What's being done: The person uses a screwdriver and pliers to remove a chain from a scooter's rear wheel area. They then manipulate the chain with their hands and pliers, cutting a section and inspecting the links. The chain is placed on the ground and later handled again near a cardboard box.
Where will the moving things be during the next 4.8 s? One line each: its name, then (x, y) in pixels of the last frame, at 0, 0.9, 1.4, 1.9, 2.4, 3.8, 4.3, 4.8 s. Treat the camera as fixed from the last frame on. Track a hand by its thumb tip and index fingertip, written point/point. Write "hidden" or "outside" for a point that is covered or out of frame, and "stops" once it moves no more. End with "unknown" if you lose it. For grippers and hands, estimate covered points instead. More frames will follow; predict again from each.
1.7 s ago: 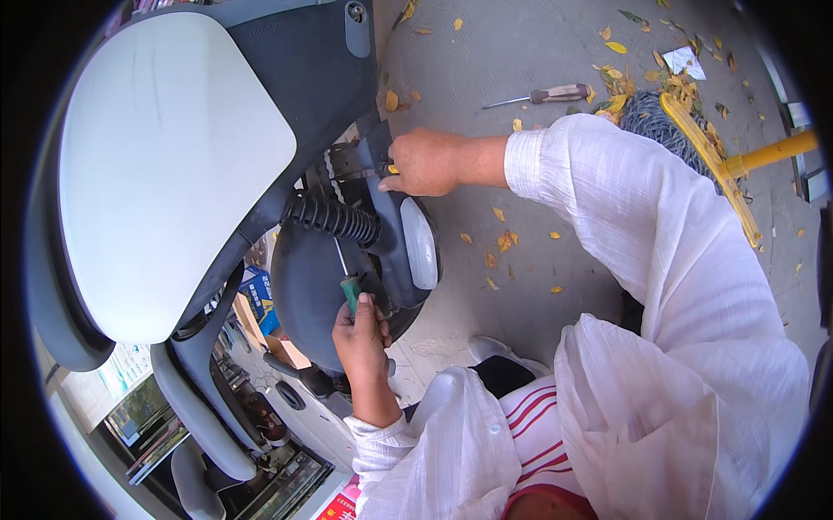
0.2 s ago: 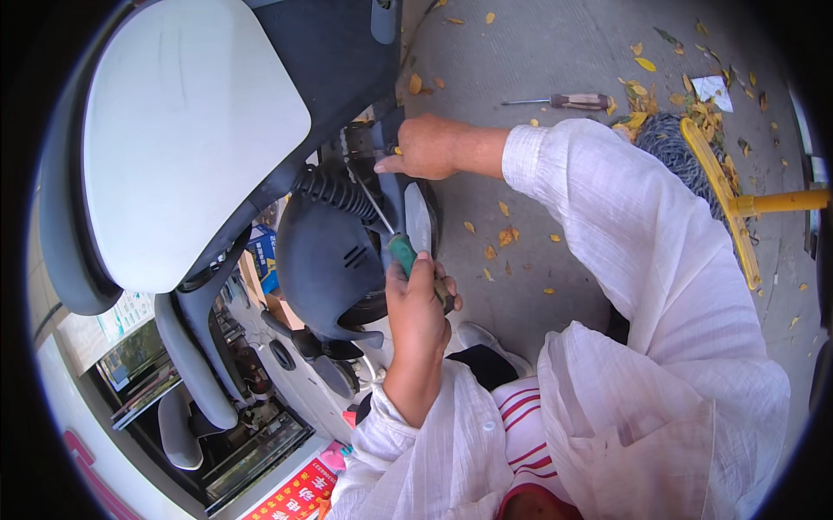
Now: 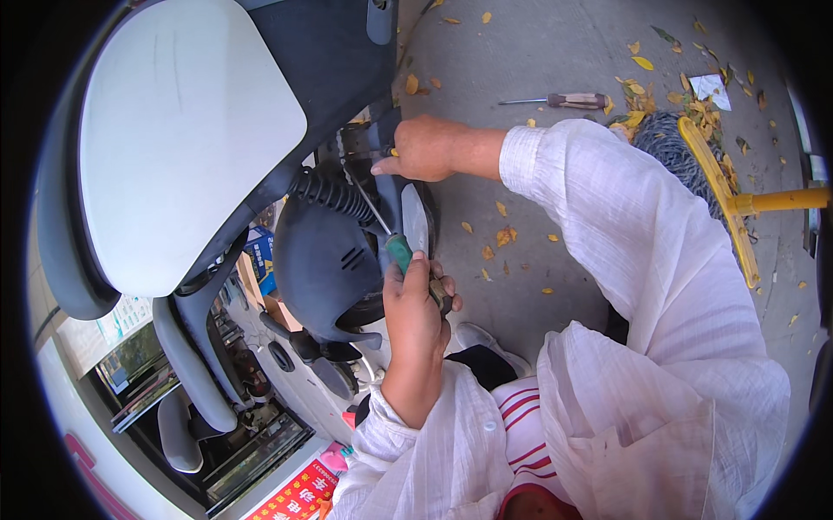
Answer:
green-handled screwdriver: (391, 234) (386, 233) (374, 219) (372, 243) (341, 218) (348, 220) (318, 217) (330, 182)
left hand: (420, 252)/(423, 260) (411, 248)/(417, 262) (396, 242)/(396, 250) (385, 268)/(401, 263) (350, 243)/(355, 246) (351, 248)/(341, 233) (296, 251)/(309, 216) (292, 221)/(306, 198)

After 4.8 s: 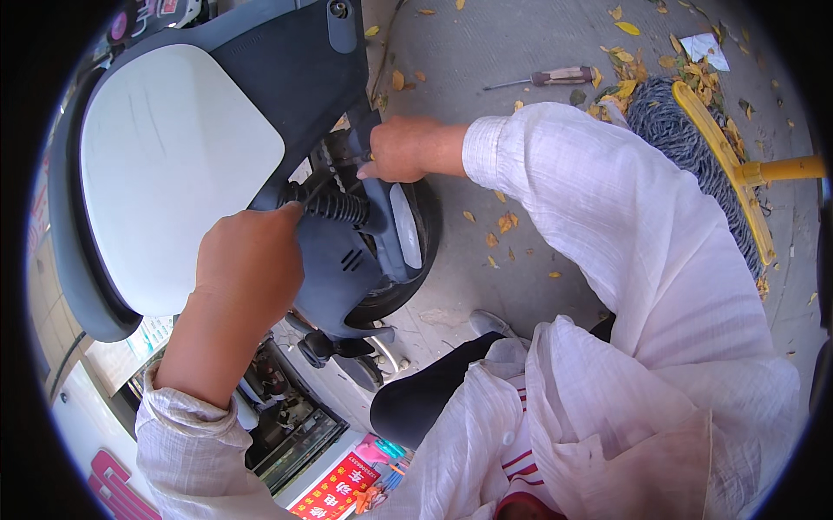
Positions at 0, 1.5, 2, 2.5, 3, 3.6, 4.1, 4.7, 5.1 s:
green-handled screwdriver: (307, 201) (359, 153) (378, 124) (384, 102) (427, 76) (420, 122) (408, 132) (420, 157) (418, 152)
yellow and black needle-nose pliers: (366, 159) (360, 166) (361, 169) (371, 170) (379, 171) (372, 179) (367, 184) stops
left hand: (276, 243)/(288, 219) (383, 178)/(385, 153) (378, 183)/(379, 155) (376, 156)/(394, 141) (388, 148)/(400, 153) (397, 167)/(393, 164) (386, 179)/(387, 169) stops
right hand: (361, 174)/(391, 164) (357, 133)/(385, 153) (374, 149)/(399, 161) (377, 121)/(385, 152) (439, 102)/(453, 101) (449, 128)/(453, 114) (441, 138)/(441, 121) (441, 168)/(450, 165) (433, 168)/(438, 152)

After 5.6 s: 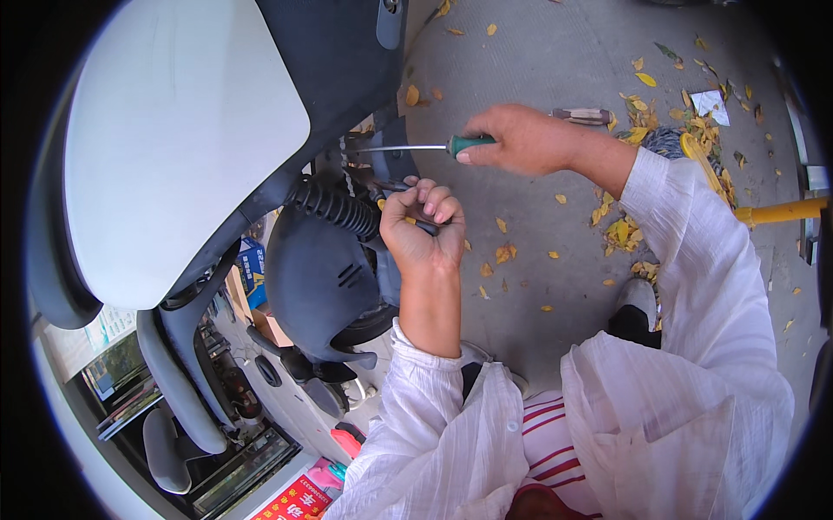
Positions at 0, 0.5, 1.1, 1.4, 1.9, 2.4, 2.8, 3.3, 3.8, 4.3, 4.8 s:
green-handled screwdriver: (446, 147) (449, 149) (447, 150) (446, 146) (515, 152) (471, 137) (564, 174) hidden hidden hidden hidden
yellow and black needle-nose pliers: (387, 194) (388, 195) (390, 204) (387, 211) (393, 195) (398, 187) (487, 242) (530, 278) (531, 283) (521, 290) (521, 290)
left hand: (411, 193)/(414, 182) (410, 196)/(414, 184) (400, 210)/(405, 186) (389, 220)/(396, 192) (409, 198)/(414, 177) (395, 185)/(412, 154) (508, 255)/(519, 241) (529, 297)/(513, 283) (521, 299)/(508, 282) (469, 268)/(469, 264) (333, 263)/(333, 256)
right hand: (465, 163)/(475, 148) (462, 153)/(477, 166) (459, 153)/(481, 164) (465, 156)/(482, 145) (527, 159)/(539, 167) (492, 148)/(504, 144) (574, 171)/(581, 162) (366, 166)/(354, 158) (367, 163)/(361, 156) (371, 159)/(364, 150) (369, 150)/(362, 152)

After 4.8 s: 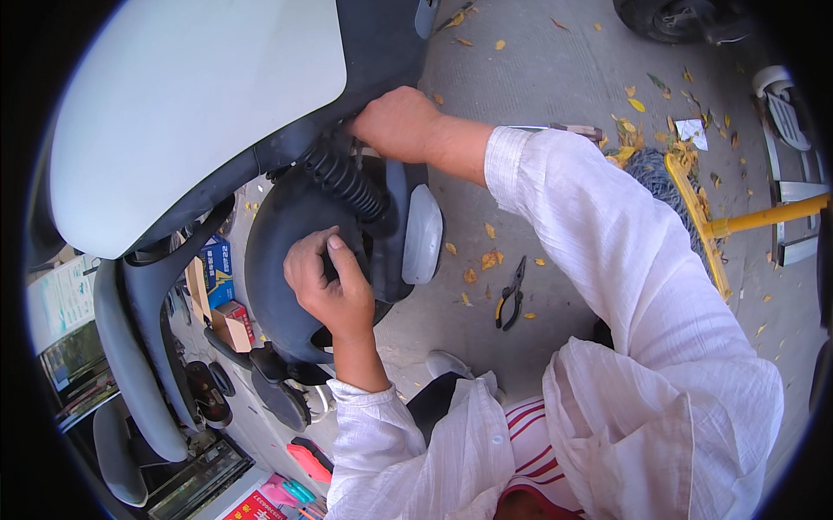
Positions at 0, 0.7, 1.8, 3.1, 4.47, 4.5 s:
green-handled screwdriver: hidden hidden hidden (560, 197) (464, 146) (458, 149)
left hand: (334, 241)/(334, 233) (284, 225)/(281, 223) (266, 222)/(263, 221) (269, 226)/(262, 222) (292, 178)/(300, 167) (292, 179)/(300, 167)
right hand: (378, 134)/(369, 136) (377, 131)/(368, 132) (377, 133)/(366, 132) (489, 140)/(481, 127) (513, 172)/(475, 136) (509, 172)/(471, 137)

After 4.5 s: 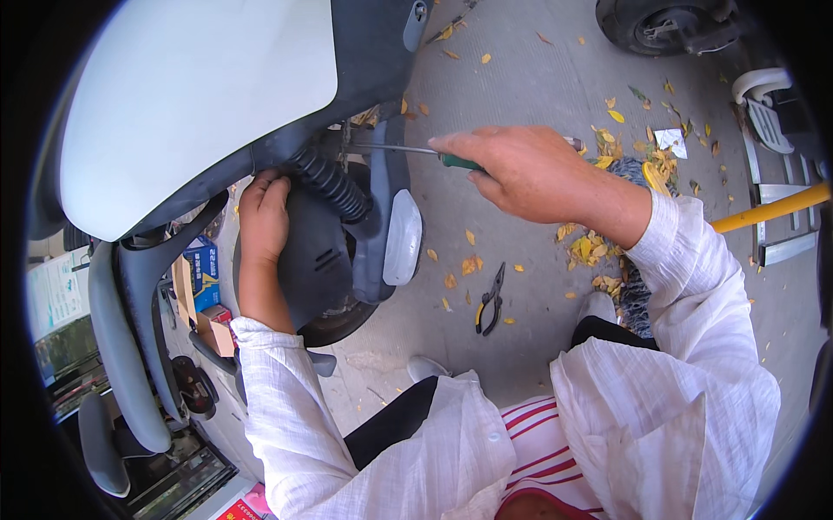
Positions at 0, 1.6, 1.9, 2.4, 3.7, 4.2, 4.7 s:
green-handled screwdriver: (437, 153) (436, 171) (442, 181) (450, 258) (338, 294) (332, 299) (327, 306)
yellow and black needle-nose pliers: (492, 296) (492, 296) (492, 296) (492, 296) (515, 220) (411, 143) (388, 143)
left hand: (281, 180)/(289, 170) (386, 198)/(374, 195) (444, 201)/(472, 208) (443, 289)/(447, 287) (336, 317)/(355, 321) (333, 318)/(351, 322) (331, 326)/(350, 330)
right hand: (485, 176)/(449, 144) (457, 206)/(455, 180) (460, 217)/(457, 186) (519, 303)/(512, 294) (529, 239)/(528, 233) (433, 172)/(441, 161) (407, 168)/(423, 157)

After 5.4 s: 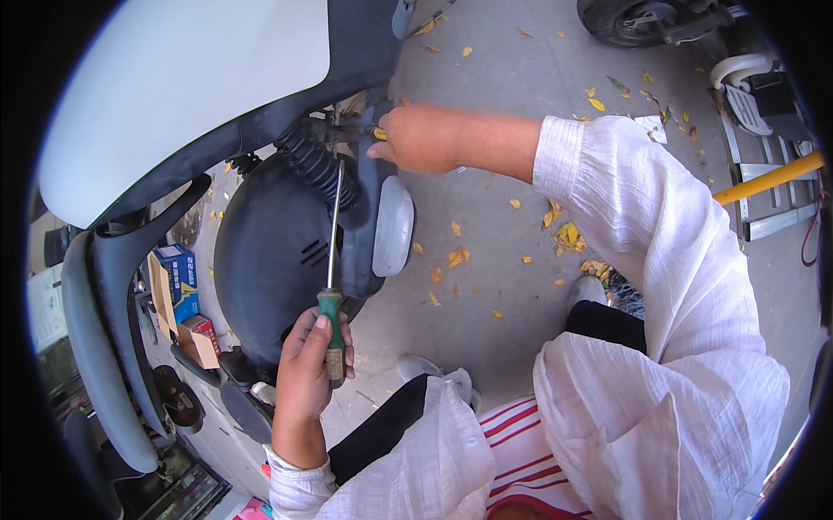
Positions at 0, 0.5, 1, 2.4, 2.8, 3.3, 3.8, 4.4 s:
green-handled screwdriver: (329, 283) (369, 200) (370, 200) (489, 295) (502, 302) stops
yellow and black needle-nose pliers: (374, 133) (376, 138) (374, 137) (389, 131) (457, 184) (517, 220) stops
metal drive chain: (336, 123) (336, 123) (336, 123) (336, 123) (410, 116) (437, 104) (431, 125) (469, 178)
left hand: (324, 313)/(343, 314) (378, 218)/(397, 218) (391, 220)/(410, 218) (473, 313)/(463, 307) (371, 290)/(365, 284) (384, 300)/(386, 294) (400, 308)/(402, 303) (409, 315)/(405, 315)
right hand: (369, 155)/(405, 146) (372, 156)/(402, 156) (370, 155)/(400, 159) (387, 148)/(412, 156) (465, 200)/(478, 200) (418, 68)/(426, 64) (405, 124)/(412, 127) (451, 294)/(452, 286)

